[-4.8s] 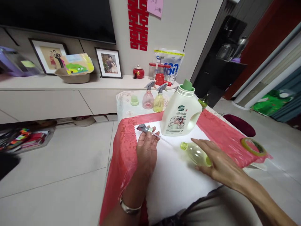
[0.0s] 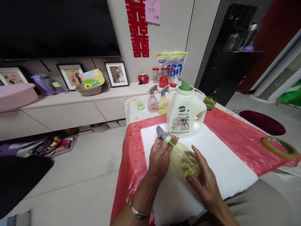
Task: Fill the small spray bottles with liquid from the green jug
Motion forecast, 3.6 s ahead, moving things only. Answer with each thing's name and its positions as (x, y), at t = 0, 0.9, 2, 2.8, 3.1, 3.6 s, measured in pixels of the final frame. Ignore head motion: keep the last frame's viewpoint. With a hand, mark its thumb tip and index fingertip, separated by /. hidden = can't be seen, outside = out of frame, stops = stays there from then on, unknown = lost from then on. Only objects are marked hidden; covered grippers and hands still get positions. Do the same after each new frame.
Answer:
right hand: (188, 172)/(193, 148) (191, 167)/(191, 151) (200, 164)/(187, 151) (198, 160)/(182, 156) (183, 175)/(195, 149) (191, 174)/(189, 150)

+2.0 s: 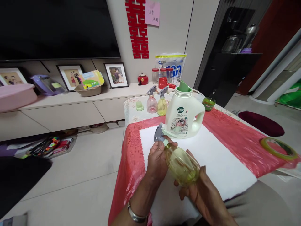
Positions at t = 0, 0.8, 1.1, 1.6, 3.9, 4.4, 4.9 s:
yellow-green spray bottle: (182, 165) (183, 166) (180, 159) (182, 164) (175, 104) (175, 104) hidden
grey trigger spray head: (160, 134) (162, 135) (158, 133) (163, 135) (181, 90) stops
dark green round bottle: (209, 103) (209, 103) (209, 103) (209, 103) (209, 103) (210, 102) (232, 123)
black pump head with white tube: hidden hidden hidden hidden (212, 94) (215, 94) (246, 106)
right hand: (199, 166)/(186, 152) (196, 161)/(180, 158) (182, 177)/(194, 150) (190, 175)/(188, 152) (213, 105)/(216, 105) (211, 100)/(213, 100) (235, 130)/(229, 115)

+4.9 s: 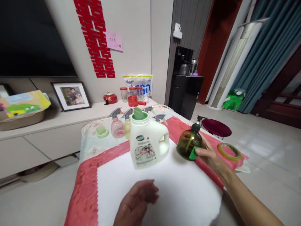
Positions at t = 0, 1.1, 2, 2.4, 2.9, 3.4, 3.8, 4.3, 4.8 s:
dark green round bottle: (190, 145) outside outside (151, 225) (173, 199) (152, 125) (147, 110) (141, 108) (136, 108)
black pump head with white tube: (198, 124) (129, 199) (128, 198) (106, 192) (98, 189) (116, 187) stops
left hand: (147, 194)/(150, 182) (143, 219)/(141, 191) (136, 212)/(142, 186) (114, 195)/(121, 176) (105, 188)/(111, 173) (123, 187)/(128, 173) (122, 190)/(130, 173) stops
right hand: (195, 149)/(189, 131) outside/(150, 183) outside/(154, 177) outside/(155, 182) (183, 208)/(180, 162) (164, 133)/(168, 98) (163, 119)/(153, 92) (162, 113)/(144, 94) (159, 109)/(138, 96)

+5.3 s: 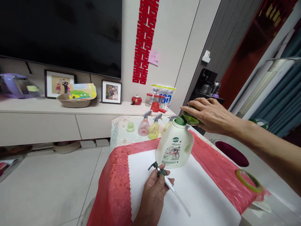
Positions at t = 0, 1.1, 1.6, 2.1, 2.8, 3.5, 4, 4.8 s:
dark green round bottle: (191, 116) (189, 112) (189, 109) (189, 108) (210, 131) (196, 195) (185, 192) (179, 195)
black pump head with white tube: (159, 169) (159, 170) (159, 170) (160, 169) (157, 168) (150, 166) (162, 171) (165, 172)
left hand: (164, 173)/(164, 166) (163, 173)/(164, 166) (164, 174)/(164, 167) (163, 173)/(164, 166) (162, 172)/(160, 165) (158, 169)/(152, 160) (169, 176)/(165, 163) (169, 178)/(167, 167)
right hand: (194, 118)/(182, 109) (198, 114)/(179, 110) (196, 112)/(179, 110) (194, 112)/(179, 110) (208, 139)/(205, 115) (199, 207)/(192, 175) (184, 203)/(184, 172) (177, 209)/(180, 176)

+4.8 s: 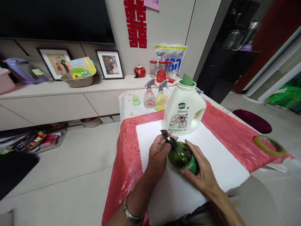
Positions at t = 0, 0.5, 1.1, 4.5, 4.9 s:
dark green round bottle: (182, 158) (184, 159) (186, 160) (153, 112) (153, 112)
black pump head with white tube: (168, 138) (175, 139) (176, 141) (153, 99) (153, 99)
left hand: (172, 143)/(171, 134) (173, 144)/(173, 135) (179, 149)/(177, 138) unknown
right hand: (180, 167)/(186, 141) (183, 169)/(189, 143) (185, 172)/(189, 144) (203, 124)/(202, 112) (204, 124)/(201, 112)

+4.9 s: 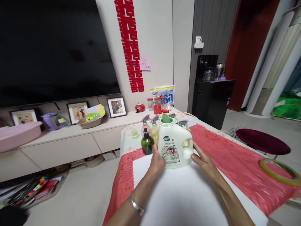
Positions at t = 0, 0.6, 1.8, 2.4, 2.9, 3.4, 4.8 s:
dark green round bottle: (147, 145) (147, 145) (147, 145) (147, 145) (147, 145) (147, 145) (163, 189)
black pump head with white tube: (146, 134) (146, 134) (146, 134) (146, 134) (146, 134) (146, 134) (159, 169)
right hand: (191, 153)/(191, 140) (206, 155)/(205, 146) (173, 173)/(180, 195) (172, 173)/(179, 196) (171, 173)/(178, 196) (189, 166)/(182, 170) (167, 191)/(167, 168)

